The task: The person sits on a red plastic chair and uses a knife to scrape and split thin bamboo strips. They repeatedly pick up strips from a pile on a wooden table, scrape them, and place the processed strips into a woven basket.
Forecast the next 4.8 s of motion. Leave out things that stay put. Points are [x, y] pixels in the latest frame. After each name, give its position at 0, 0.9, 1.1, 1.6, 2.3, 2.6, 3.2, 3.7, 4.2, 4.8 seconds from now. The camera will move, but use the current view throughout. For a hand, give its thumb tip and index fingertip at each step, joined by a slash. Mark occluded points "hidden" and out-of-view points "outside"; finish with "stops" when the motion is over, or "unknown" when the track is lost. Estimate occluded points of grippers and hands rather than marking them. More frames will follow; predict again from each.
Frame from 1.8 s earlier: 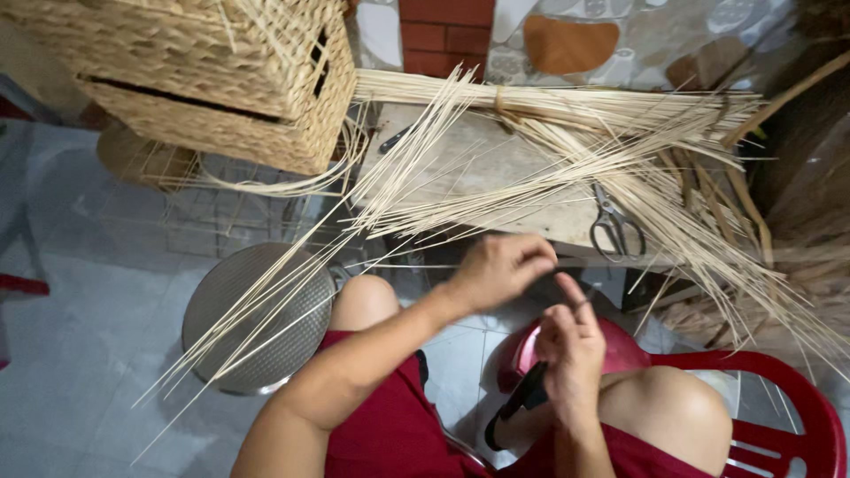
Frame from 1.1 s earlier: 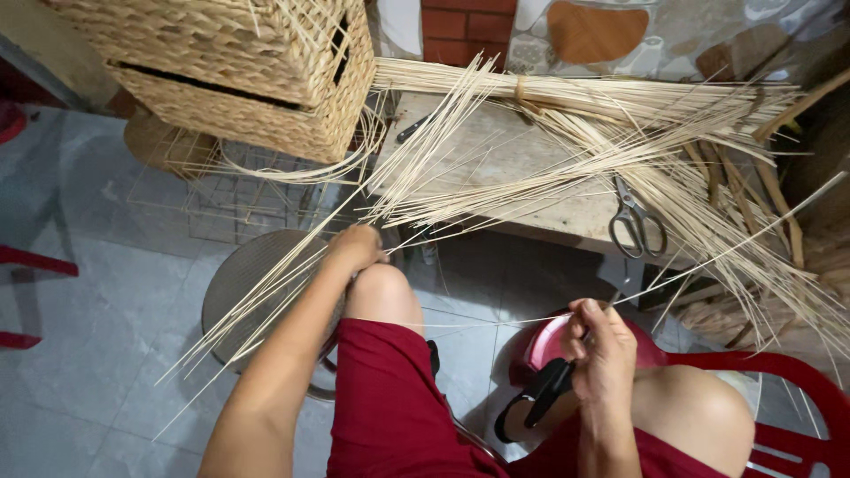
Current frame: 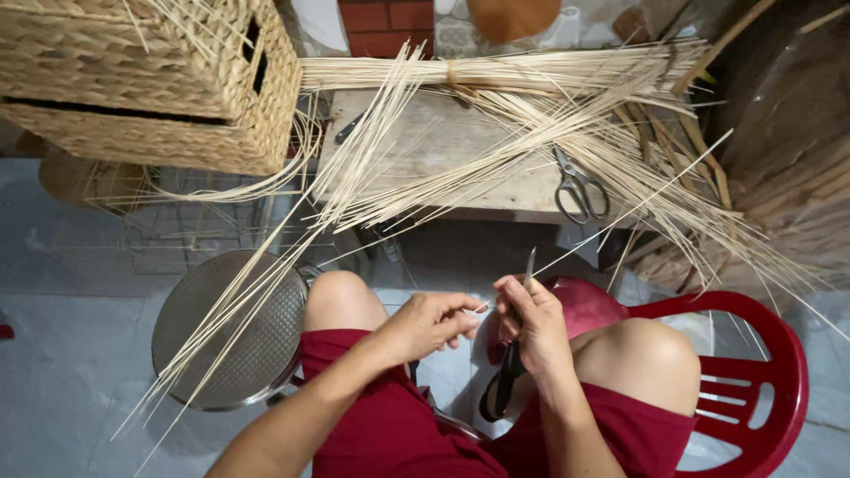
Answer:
knife with black handle: [518, 328] [513, 336] [518, 335] [519, 335] [546, 330] [558, 327] [480, 356] [494, 336] [563, 318] [506, 335]
long thin bamboo strip: [538, 274] [470, 309] [455, 320] [436, 319] [395, 336] [368, 337] [374, 326] [374, 318] [358, 320] [356, 327]
left hand: [471, 317]/[482, 309] [440, 330]/[446, 333] [426, 338]/[433, 343] [443, 320]/[450, 314] [393, 339]/[403, 330] [370, 337]/[380, 328] [403, 314]/[406, 302] [409, 320]/[413, 301] [367, 320]/[372, 306] [375, 326]/[378, 312]
right hand: [513, 281]/[501, 285] [502, 306]/[493, 293] [510, 300]/[501, 288] [509, 298]/[500, 286] [543, 284]/[533, 273] [560, 278]/[552, 263] [452, 347]/[455, 279] [470, 320]/[465, 283] [564, 278]/[577, 244] [491, 308]/[484, 270]

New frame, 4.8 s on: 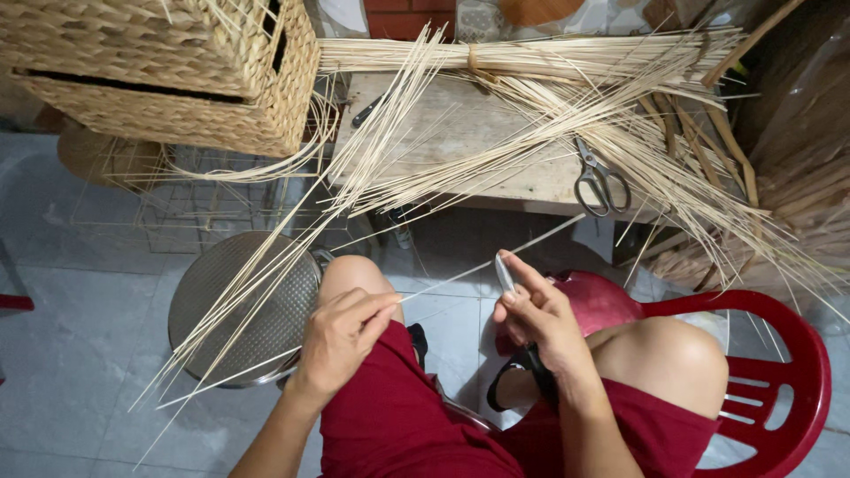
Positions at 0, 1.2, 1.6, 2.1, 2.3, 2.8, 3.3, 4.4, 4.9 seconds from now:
knife with black handle: [523, 323] [525, 315] [527, 313] [622, 310] [645, 317] [513, 329] [542, 320] [529, 326] [563, 311]
long thin bamboo strip: [372, 309] [382, 294] [386, 297] [413, 288] [372, 300] [386, 333] [397, 331] [480, 282] [470, 294]
left hand: [391, 309]/[394, 295] [451, 273]/[453, 262] [458, 282]/[460, 268] [435, 287]/[441, 279] [407, 283]/[412, 276] [450, 284]/[458, 283] [450, 302]/[458, 304] [451, 298]/[456, 297] [448, 303]/[454, 305]
right hand: [508, 295]/[502, 257] [506, 295]/[517, 261] [512, 286]/[516, 246] [640, 265]/[675, 232] [678, 268]/[719, 238] [494, 301]/[495, 258] [533, 279]/[526, 258] [515, 289]/[511, 256] [560, 265]/[557, 242]

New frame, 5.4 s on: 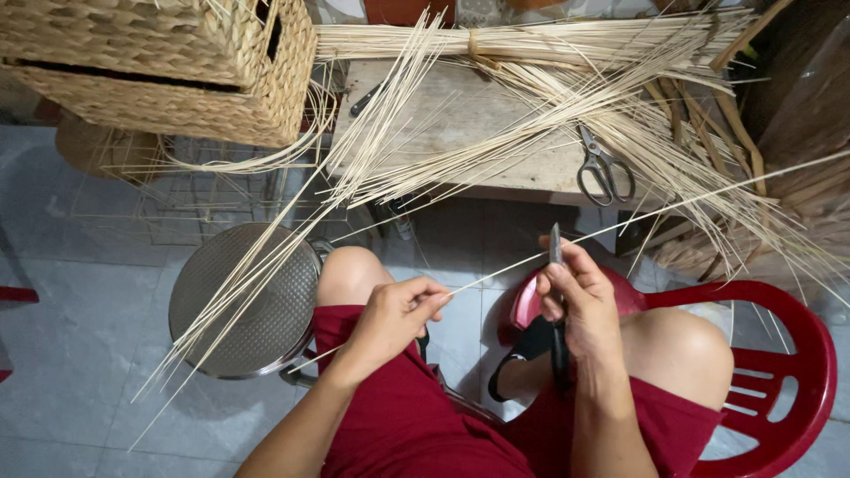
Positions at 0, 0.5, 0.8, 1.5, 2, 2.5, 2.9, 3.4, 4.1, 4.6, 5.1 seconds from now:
knife with black handle: [558, 308] [549, 309] [527, 322] [539, 311] [501, 328] [549, 308] [522, 322] [517, 326] [519, 318] [575, 302] [533, 317]
long thin bamboo strip: [551, 252] [523, 260] [549, 251] [558, 237] [501, 261] [537, 254] [538, 241] [531, 243] [514, 244] [482, 251] [536, 238]
left hand: [446, 299]/[449, 297] [448, 297]/[451, 300] [470, 291]/[475, 291] [450, 296]/[455, 300] [460, 292]/[464, 295] [453, 303]/[456, 301] [449, 305]/[453, 304] [443, 302]/[449, 301] [442, 289]/[442, 281] [436, 287]/[436, 282] [447, 300]/[463, 286]
right hand: [547, 266]/[541, 241] [540, 268]/[533, 251] [523, 283]/[518, 255] [526, 270]/[519, 252] [477, 302]/[466, 277] [540, 265]/[533, 245] [506, 283]/[497, 268] [497, 298]/[489, 263] [494, 297]/[501, 242] [575, 257]/[593, 218] [519, 276]/[514, 244]

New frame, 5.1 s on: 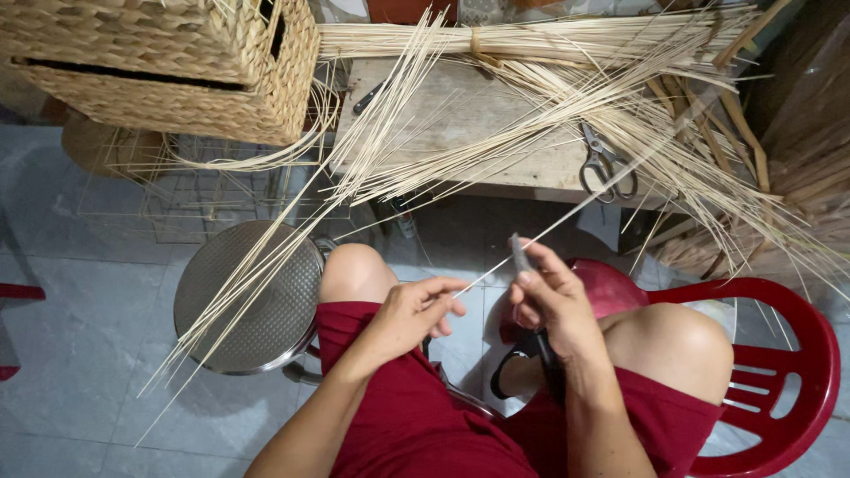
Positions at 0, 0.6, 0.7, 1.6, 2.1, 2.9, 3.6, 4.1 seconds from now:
knife with black handle: [535, 316] [538, 314] [550, 310] [531, 319] [525, 320] [547, 309] [545, 318] [589, 317]
long thin bamboo strip: [538, 238] [530, 251] [544, 243] [534, 246] [515, 260] [538, 253] [554, 248] [557, 242]
left hand: [450, 299]/[465, 286] [457, 305]/[464, 307] [459, 304]/[466, 306] [467, 300]/[474, 296] [466, 297]/[468, 297] [439, 312]/[445, 312] [434, 324]/[444, 319] [386, 334]/[397, 325]
right hand: [521, 276]/[516, 244] [525, 276]/[517, 253] [535, 272]/[527, 246] [513, 287]/[502, 262] [507, 284]/[500, 261] [533, 275]/[523, 253] [531, 289]/[525, 262] [587, 272]/[584, 234]

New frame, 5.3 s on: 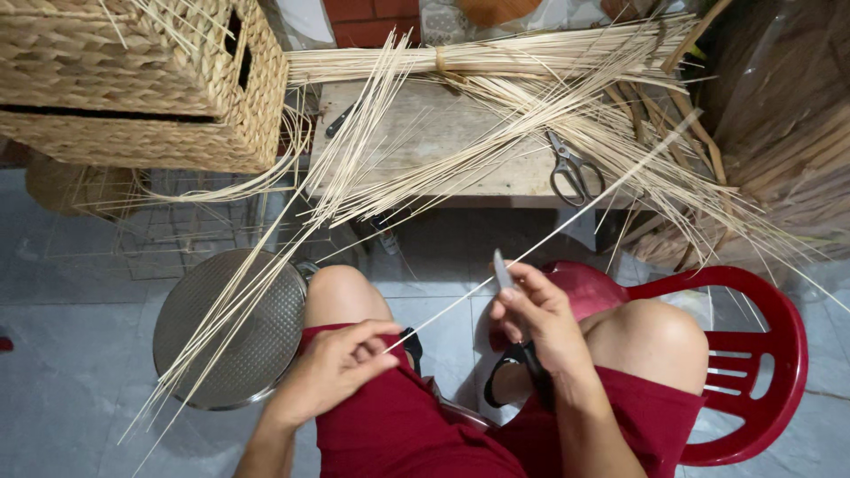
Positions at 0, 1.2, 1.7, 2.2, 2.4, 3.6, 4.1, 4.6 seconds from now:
long thin bamboo strip: [525, 255] [535, 232] [151, 120] outside outside outside stops
left hand: [391, 358]/[398, 333] [422, 338]/[428, 334] [223, 189]/[222, 165] outside outside [448, 205]/[452, 200] [451, 200]/[453, 191] [433, 172]/[427, 171]
right hand: [507, 290]/[499, 268] [500, 296]/[490, 265] [508, 292]/[497, 265] [503, 294]/[491, 270] [507, 292]/[496, 270] [499, 295]/[485, 277] stops

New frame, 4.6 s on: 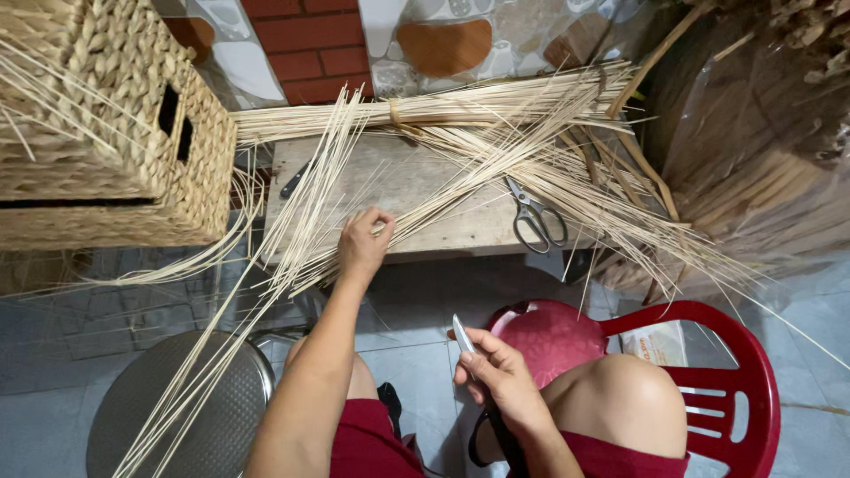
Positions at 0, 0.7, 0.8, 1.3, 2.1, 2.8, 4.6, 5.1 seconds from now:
knife with black handle: [485, 389] [494, 385] [502, 384] [505, 387] [461, 409] [482, 395] hidden hidden
thin bamboo strip: [445, 197] [417, 226] [434, 269] [483, 339] [447, 351] [447, 355] [297, 433] hidden
left hand: [392, 222]/[385, 221] [434, 198]/[438, 187] [447, 246]/[452, 235] [443, 367]/[450, 356] [419, 384]/[426, 363] [403, 391]/[415, 384] [373, 379]/[380, 373] unknown
right hand: [465, 353]/[451, 335] [484, 339]/[472, 314] [496, 338]/[487, 304] [498, 349]/[486, 312] [439, 377]/[422, 358] [465, 358]/[451, 343] unknown

